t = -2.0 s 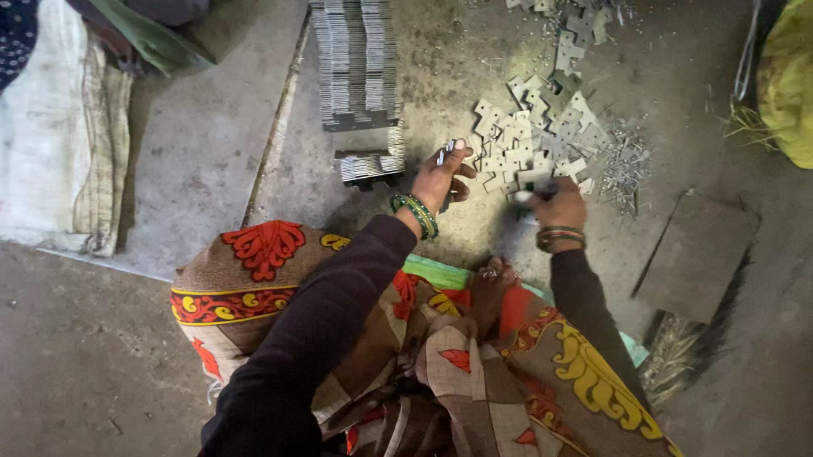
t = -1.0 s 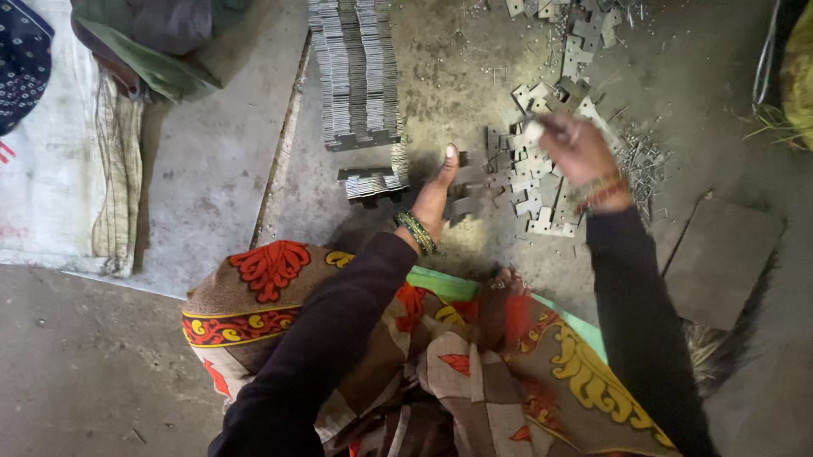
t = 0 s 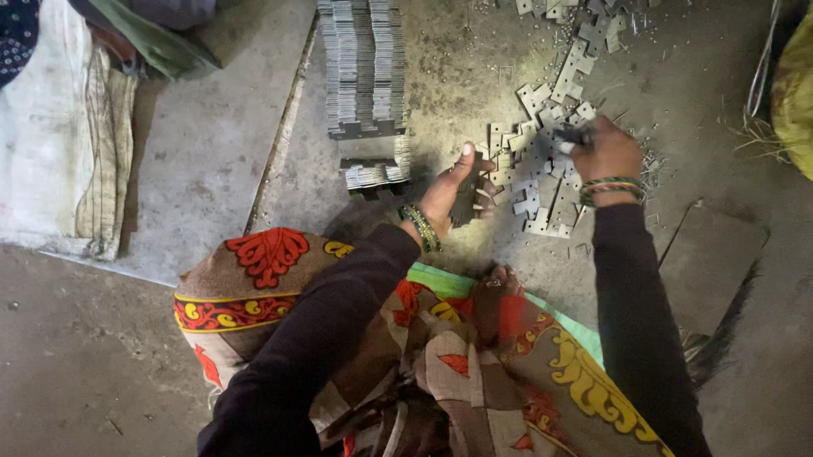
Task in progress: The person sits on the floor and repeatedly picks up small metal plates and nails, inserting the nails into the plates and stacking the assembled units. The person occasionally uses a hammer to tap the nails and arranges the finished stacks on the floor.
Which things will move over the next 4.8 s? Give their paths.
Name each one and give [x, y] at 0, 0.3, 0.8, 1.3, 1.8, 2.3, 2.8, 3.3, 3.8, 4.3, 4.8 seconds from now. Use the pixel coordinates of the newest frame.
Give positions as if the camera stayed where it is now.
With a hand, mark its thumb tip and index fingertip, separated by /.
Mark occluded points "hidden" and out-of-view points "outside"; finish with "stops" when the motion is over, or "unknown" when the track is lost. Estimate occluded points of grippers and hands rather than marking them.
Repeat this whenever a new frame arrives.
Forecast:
stack of metal hinge plates: [465, 190] [468, 190] [483, 195] [479, 202] [468, 204] [468, 201] [469, 201] [472, 195] [473, 197] [480, 202] [481, 208]
left hand: [466, 145]/[494, 168] [464, 149]/[494, 167] [494, 176]/[507, 191] [464, 149]/[506, 169] [476, 158]/[493, 180] [484, 170]/[492, 187] [478, 165]/[488, 181] [478, 161]/[491, 175] [473, 162]/[491, 181] [492, 176]/[501, 190] [497, 183]/[503, 200]
right hand: [567, 143]/[584, 125] [533, 182]/[540, 152] [534, 183]/[535, 167] [535, 208]/[546, 179] [543, 201]/[550, 180] [554, 215]/[565, 200] [528, 215]/[551, 190] [511, 206]/[535, 177] [523, 205]/[537, 189] [561, 221]/[580, 221] [557, 222]/[583, 218]

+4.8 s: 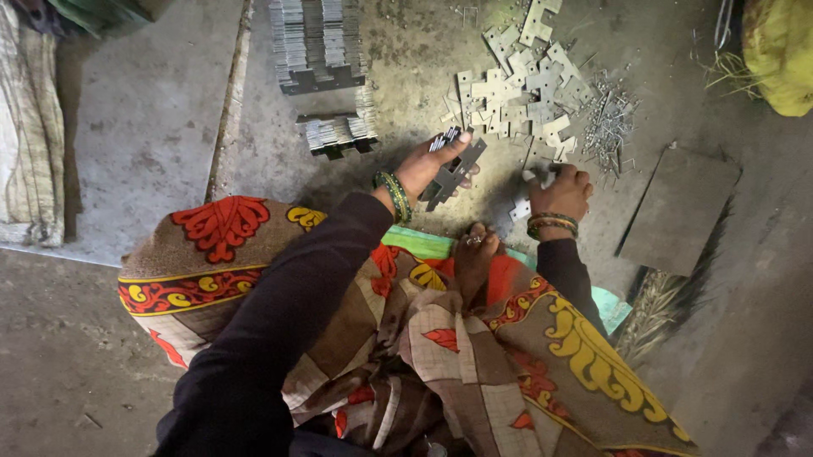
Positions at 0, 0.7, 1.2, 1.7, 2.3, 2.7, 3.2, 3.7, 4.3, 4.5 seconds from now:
left hand: [466, 136]/[474, 157] [477, 154]/[478, 160] [460, 125]/[489, 146] [463, 131]/[476, 151] [457, 137]/[465, 153] [457, 137]/[459, 154] [461, 143]/[460, 154] [464, 145]/[462, 162] [475, 163]/[471, 162] [473, 155]/[471, 157]
right hand: [531, 180]/[556, 174] [494, 165]/[493, 153] [516, 182]/[555, 144] [529, 178]/[529, 162] [552, 231]/[572, 202] [535, 230]/[552, 199] [517, 210]/[532, 204] [553, 158]/[572, 145] [543, 112]/[561, 79] [540, 133]/[560, 111]

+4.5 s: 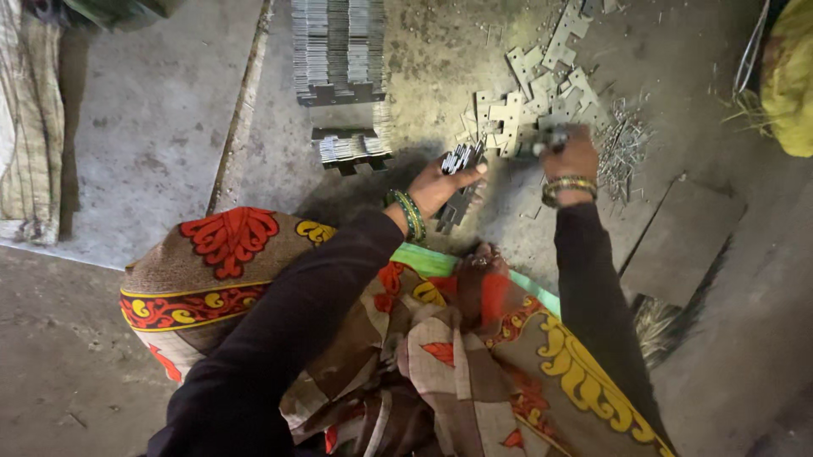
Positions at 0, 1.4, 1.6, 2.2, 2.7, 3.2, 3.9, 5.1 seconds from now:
stack of metal hinge plates: [461, 180] [455, 167] [449, 157] [453, 162] [443, 157] [448, 151] [438, 143] [459, 170]
left hand: [482, 171]/[479, 172] [469, 136]/[481, 144] [462, 129]/[471, 137] [463, 134]/[471, 135] [457, 128]/[464, 124] [468, 144]/[462, 136] [459, 141]/[444, 126] [467, 142]/[477, 147]
right hand: [547, 151]/[568, 131] [543, 180]/[553, 166] [520, 187]/[546, 169] [508, 142]/[525, 101] [508, 186]/[519, 162] [549, 193]/[566, 175] [457, 208]/[467, 180] [531, 169]/[515, 144]

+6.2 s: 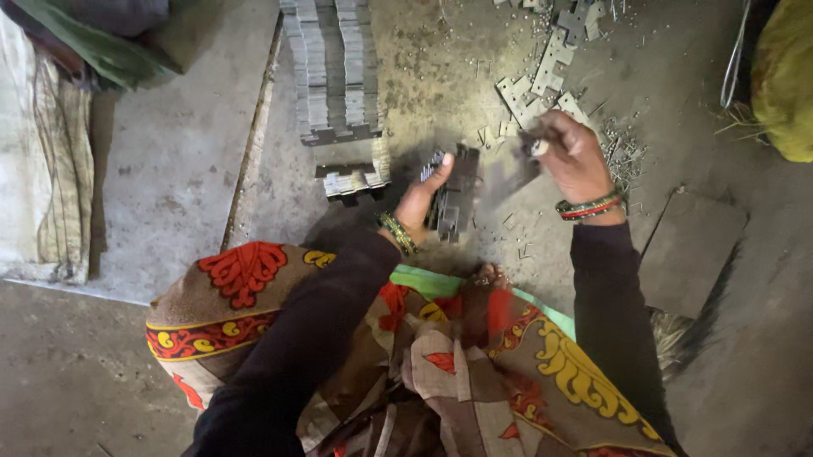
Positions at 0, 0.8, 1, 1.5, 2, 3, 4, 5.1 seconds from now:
stack of metal hinge plates: [452, 190] [458, 188] [461, 186] [457, 178] [448, 172] [449, 176] [444, 169] [416, 192]
left hand: [447, 161]/[466, 172] [441, 154]/[478, 163] [454, 160]/[478, 166] [461, 157]/[470, 157] [441, 149]/[465, 145] [449, 155]/[467, 153] [434, 148]/[450, 149] [374, 165]/[422, 164]
right hand: [541, 145]/[531, 129] [545, 80]/[536, 49] [567, 80]/[552, 74] [570, 101]/[550, 76] [563, 143]/[563, 111] [551, 166]/[565, 145] [508, 167]/[521, 150] [549, 177]/[560, 177]

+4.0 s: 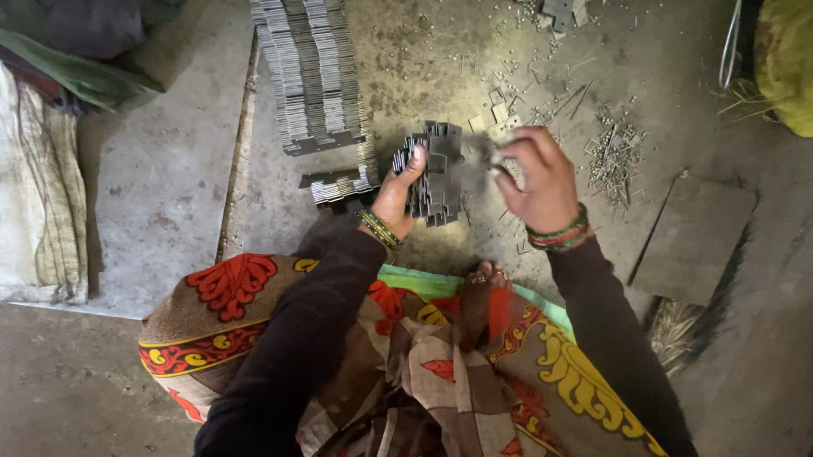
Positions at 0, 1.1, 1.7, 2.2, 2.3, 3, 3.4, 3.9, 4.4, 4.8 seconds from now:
stack of metal hinge plates: [432, 173] [401, 200] [420, 195] [422, 193] [423, 190] [441, 196] [453, 187] [463, 177] [468, 182] [451, 163]
notched metal hinge plate: hidden [569, 158] [529, 197] [543, 133] [533, 133] hidden hidden hidden hidden hidden
left hand: [419, 152]/[437, 152] [356, 175]/[405, 170] [381, 165]/[430, 165] [392, 159]/[435, 161] [397, 159]/[436, 162] [424, 165]/[448, 175] [424, 177]/[461, 165] [445, 202]/[444, 152] [445, 198]/[454, 154] [411, 168]/[414, 98]
right hand: [499, 167]/[509, 148] [548, 172]/[560, 171] [535, 212]/[538, 202] [541, 145]/[554, 131] [541, 151]/[549, 131] [517, 167]/[548, 126] [444, 218]/[474, 166] [471, 205]/[500, 155] [453, 206]/[498, 164] [457, 190]/[480, 141]

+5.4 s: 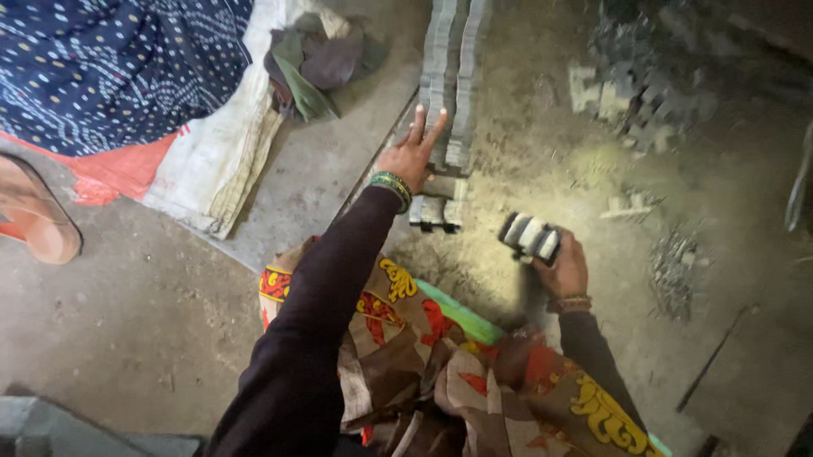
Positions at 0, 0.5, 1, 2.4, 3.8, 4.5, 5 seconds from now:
stack of metal hinge plates: [530, 237] [510, 243] [435, 192] [431, 175] hidden hidden hidden
long sheet metal strip: [70, 432] [70, 432] [70, 432] [70, 432] [70, 432] outside [124, 454]
left hand: [429, 181]/[443, 117] [420, 155]/[393, 130] [393, 150]/[392, 149] [427, 157]/[393, 127] [334, 181]/[284, 156] outside outside
right hand: [533, 263]/[555, 231] [525, 249]/[520, 244] [457, 210]/[460, 172] [445, 203]/[442, 163] [444, 195]/[432, 145] [446, 207]/[412, 174] [454, 210]/[420, 179]

